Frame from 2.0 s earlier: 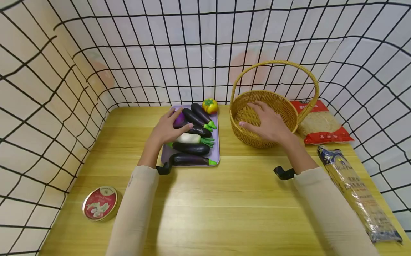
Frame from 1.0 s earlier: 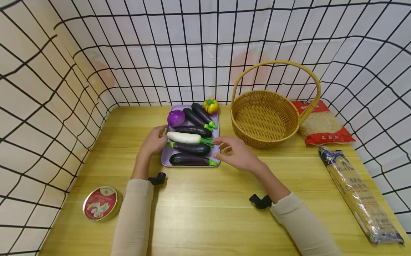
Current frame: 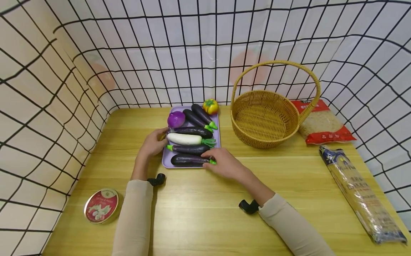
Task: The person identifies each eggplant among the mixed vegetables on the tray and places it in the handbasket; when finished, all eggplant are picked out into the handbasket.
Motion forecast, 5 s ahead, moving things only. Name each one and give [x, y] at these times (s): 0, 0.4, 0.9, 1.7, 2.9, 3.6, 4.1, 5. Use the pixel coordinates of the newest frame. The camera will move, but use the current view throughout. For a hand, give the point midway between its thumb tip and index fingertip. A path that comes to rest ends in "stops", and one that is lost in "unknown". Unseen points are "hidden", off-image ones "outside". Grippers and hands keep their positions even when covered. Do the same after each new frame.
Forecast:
dark purple eggplant with green stem: [192, 161] [205, 148] [233, 125] [258, 108] stops
right hand: [205, 160] [218, 148] [246, 127] [270, 111] [268, 109] [233, 126] [215, 139] [204, 147]

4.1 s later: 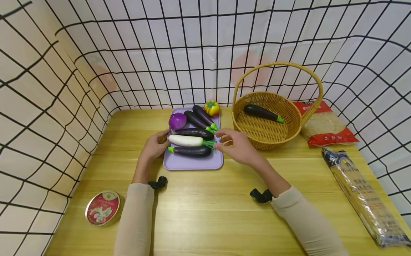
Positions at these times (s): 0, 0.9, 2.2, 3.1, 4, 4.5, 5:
dark purple eggplant with green stem: [191, 151] [190, 152] [208, 137] [251, 118] [260, 117] [259, 118] [259, 128]
right hand: [217, 140] [205, 148] [223, 140] [263, 122] [273, 119] [269, 116] [251, 118]

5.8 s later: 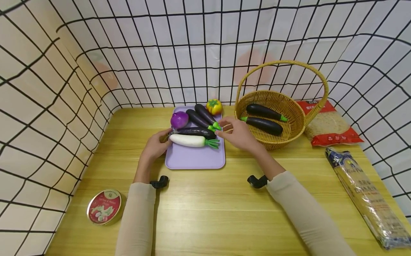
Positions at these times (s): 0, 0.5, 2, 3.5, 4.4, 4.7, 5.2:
slender dark purple eggplant: [196, 132] [195, 132] [207, 126] [263, 117] stops
right hand: [219, 128] [214, 130] [223, 126] [279, 121] [280, 120] [277, 119] [261, 118]

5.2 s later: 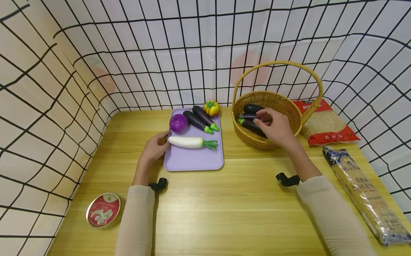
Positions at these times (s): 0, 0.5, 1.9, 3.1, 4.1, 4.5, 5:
dark purple eggplant with green stem: [197, 122] [197, 122] [196, 122] [198, 119] [238, 119] [253, 123] [257, 132]
right hand: [258, 118] [224, 125] [207, 125] [210, 126] [252, 126] [267, 129] [269, 134]

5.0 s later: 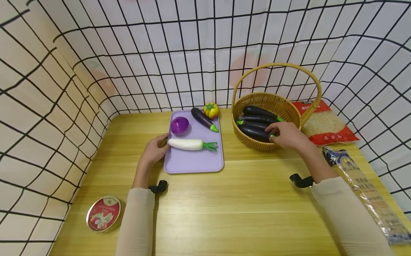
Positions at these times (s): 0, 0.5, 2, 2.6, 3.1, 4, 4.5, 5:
dark purple eggplant with green stem: [204, 119] [204, 119] [202, 119] [202, 119] [201, 121] [203, 121] [224, 120] [249, 118]
right hand: [269, 135] [266, 132] [211, 123] [209, 124] [210, 123] [214, 125] [237, 124] [262, 122]

